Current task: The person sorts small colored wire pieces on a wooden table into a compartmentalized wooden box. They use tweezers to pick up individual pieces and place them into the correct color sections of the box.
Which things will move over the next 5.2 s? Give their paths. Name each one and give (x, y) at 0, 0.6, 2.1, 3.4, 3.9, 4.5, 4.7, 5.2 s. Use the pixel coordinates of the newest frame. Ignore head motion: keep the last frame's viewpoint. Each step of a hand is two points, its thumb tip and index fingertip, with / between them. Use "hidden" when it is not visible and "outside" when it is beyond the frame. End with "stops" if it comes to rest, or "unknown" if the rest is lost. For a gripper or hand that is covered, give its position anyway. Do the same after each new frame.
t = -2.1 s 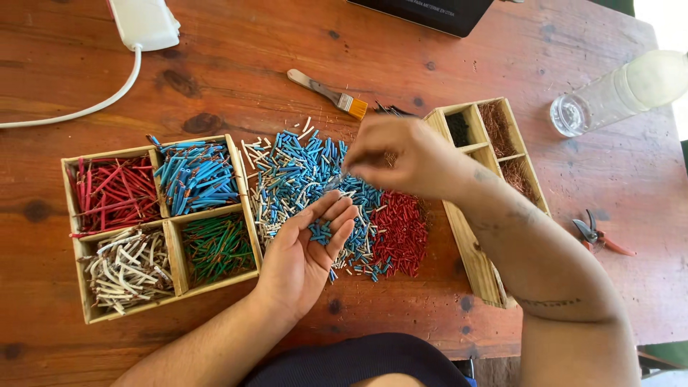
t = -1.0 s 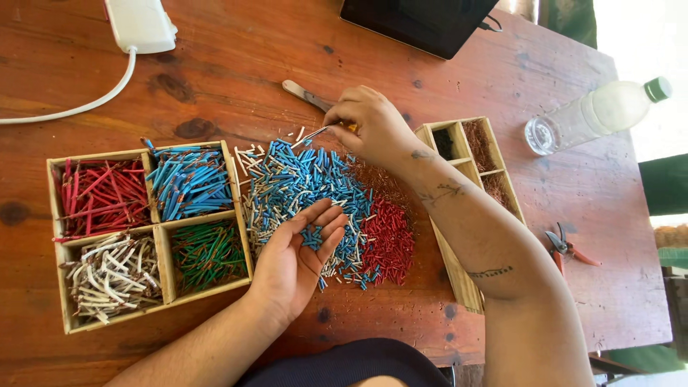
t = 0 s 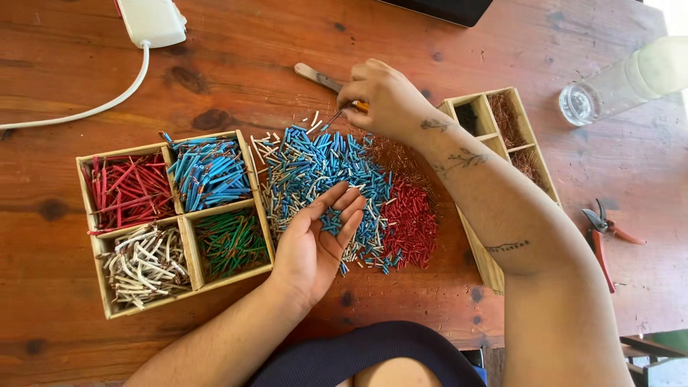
metal tweezers: (337, 114) (332, 117) (367, 171) (388, 134) (373, 166) (393, 128) (392, 125) (377, 158)
handful of short blue wire pieces: (331, 220) (333, 221) (326, 217) (329, 217) (338, 221) (345, 230) (344, 230) (336, 221)
left hand: (324, 202)/(343, 186) (327, 206)/(347, 188) (317, 201)/(337, 182) (323, 201)/(342, 182) (333, 202)/(355, 188) (341, 213)/(364, 199) (340, 212)/(362, 196) (331, 206)/(352, 187)
right hand: (343, 109)/(338, 107) (339, 114)/(336, 110) (370, 168)/(367, 165) (396, 132)/(397, 129) (378, 162)/(375, 164) (396, 130)/(393, 126) (399, 126)/(395, 121) (382, 157)/(378, 157)

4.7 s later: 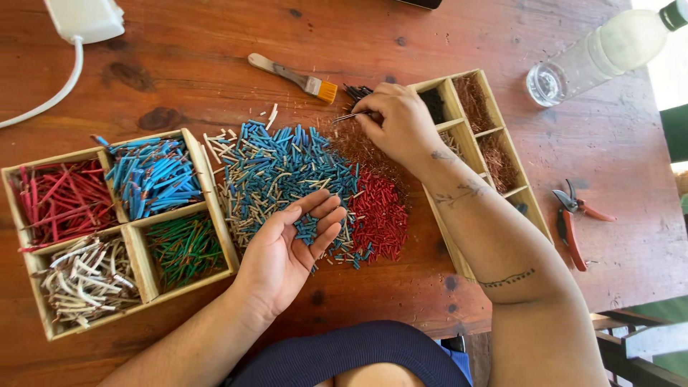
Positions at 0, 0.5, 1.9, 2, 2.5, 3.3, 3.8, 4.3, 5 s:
metal tweezers: (353, 115) (333, 151) (338, 128) (338, 129) (334, 129) (333, 164) (314, 130) (328, 134) (307, 133)
handful of short blue wire pieces: (305, 228) (297, 219) (305, 230) (306, 230) (303, 228) (295, 222) (295, 220) (292, 218) (296, 225)
left hand: (299, 210)/(324, 192) (290, 204)/(312, 183) (303, 210)/(322, 190) (304, 211)/(323, 191) (299, 207)/(323, 191) (286, 205)/(308, 184) (290, 202)/(312, 184) (285, 199)/(305, 182) (286, 200)/(315, 194)
right hand: (360, 116)/(356, 111) (338, 150)/(335, 150) (341, 127)/(336, 123) (340, 128)/(335, 125) (335, 129)/(331, 127) (343, 157)/(337, 157) (316, 132)/(312, 125) (338, 132)/(334, 129) (302, 137)/(305, 132)

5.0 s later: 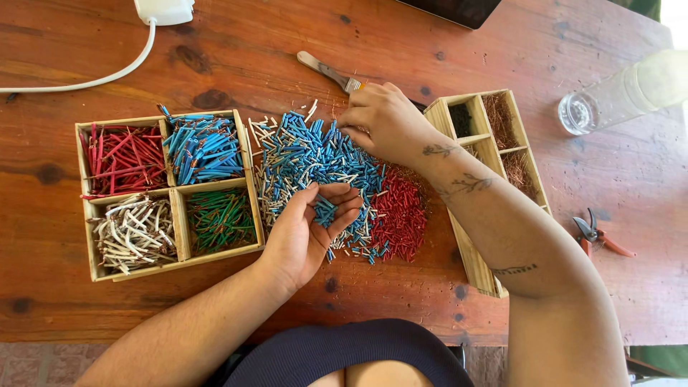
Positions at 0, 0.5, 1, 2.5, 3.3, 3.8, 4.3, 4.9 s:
metal tweezers: (344, 127) (360, 162) (328, 125) hidden (354, 189) (338, 148) (326, 116) (344, 174)
handful of short blue wire pieces: (324, 211) (323, 209) (327, 210) (329, 210) (329, 209) (338, 219) (335, 217) (328, 202)
left hand: (317, 186)/(344, 184) (314, 189)/(338, 177) (317, 193)/(344, 181) (321, 191)/(349, 187) (319, 192)/(346, 181) (330, 199)/(358, 193) (328, 197)/(355, 192) (316, 187)/(345, 175)
right hand: (340, 130)/(342, 126) (371, 159)/(367, 160) (332, 125)/(329, 122) (325, 104)/(328, 109) (356, 182)/(353, 185) (336, 118)/(328, 114) (331, 114)/(325, 110) (355, 162)/(348, 162)

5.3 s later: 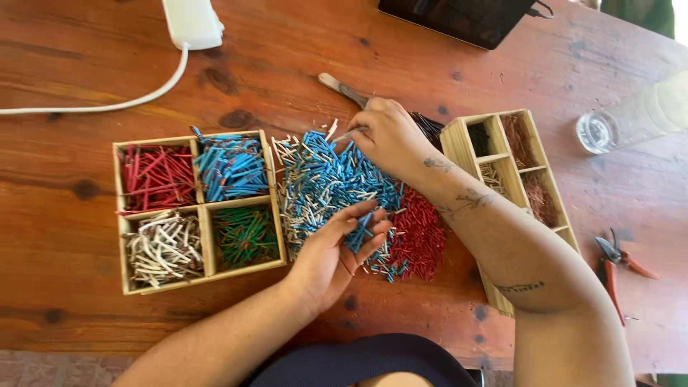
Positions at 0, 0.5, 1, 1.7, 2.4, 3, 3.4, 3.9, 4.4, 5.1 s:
metal tweezers: (349, 132) (358, 137) (364, 153) (349, 126) (356, 140) (393, 158) (425, 174) (659, 233) outside outside
handful of short blue wire pieces: (359, 230) (353, 229) (340, 222) (339, 224) (340, 221) (352, 230) (353, 241) (397, 239) (622, 252) (639, 296)
left hand: (355, 220)/(374, 203) (346, 217)/(368, 202) (334, 210)/(351, 193) (332, 210)/(352, 196) (336, 208)/(353, 191) (345, 214)/(372, 204) (345, 220)/(370, 212) (390, 218)/(406, 208) (599, 222)/(621, 228) (639, 245)/(639, 262)
right hand: (352, 135)/(350, 129) (364, 137)/(360, 134) (370, 157)/(368, 156) (358, 120)/(352, 122) (362, 139)/(353, 138) (386, 132)/(381, 133) (436, 172)/(427, 164) (674, 241)/(663, 226) outside outside

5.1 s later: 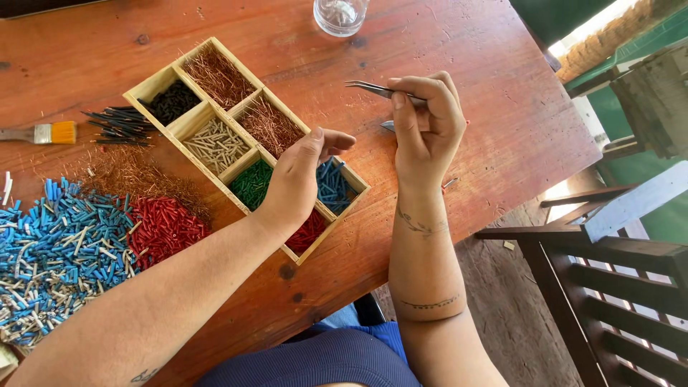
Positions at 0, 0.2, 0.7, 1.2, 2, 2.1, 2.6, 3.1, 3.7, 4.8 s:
metal tweezers: (385, 91) (386, 90) (396, 86) (397, 95) (394, 103) (391, 103) (388, 106) (390, 106) (373, 112) hidden
left hand: (316, 132)/(353, 143) (312, 139)/(351, 141) (318, 137)/(367, 152) (343, 169)/(343, 174) (330, 197)/(323, 195) (321, 197)/(333, 192) (319, 206)/(310, 202) (341, 221)/(349, 208) (273, 201)/(315, 191) outside/(19, 377)
right hand: (401, 91)/(390, 84) (402, 91)/(392, 84) (413, 91)/(420, 77) (415, 96)/(426, 70) (410, 103)/(415, 77) (408, 103)/(411, 78) (404, 106)/(408, 82) (406, 106)/(409, 82) (390, 112)/(392, 91) (136, 287)/(143, 283)

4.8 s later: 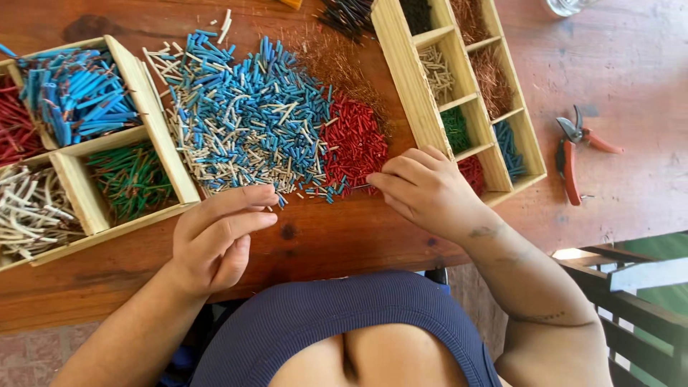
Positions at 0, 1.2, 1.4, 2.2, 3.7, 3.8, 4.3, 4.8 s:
metal tweezers: hidden (372, 188) (375, 187) (491, 168) (344, 160) (349, 163) (332, 154) (345, 133)
left hand: (248, 236)/(276, 218) (248, 222)/(274, 213) (248, 223)/(274, 214) (255, 218)/(281, 212) (189, 158)/(225, 86) (184, 166)/(235, 96) (213, 146)/(241, 107) (245, 152)/(280, 137)
right hand: (380, 182)/(373, 180) (368, 192)/(365, 192) (369, 192)/(367, 191) (514, 172)/(498, 167) (340, 159)/(331, 150) (337, 163)/(330, 156) (332, 151)/(322, 147) (361, 134)/(348, 129)

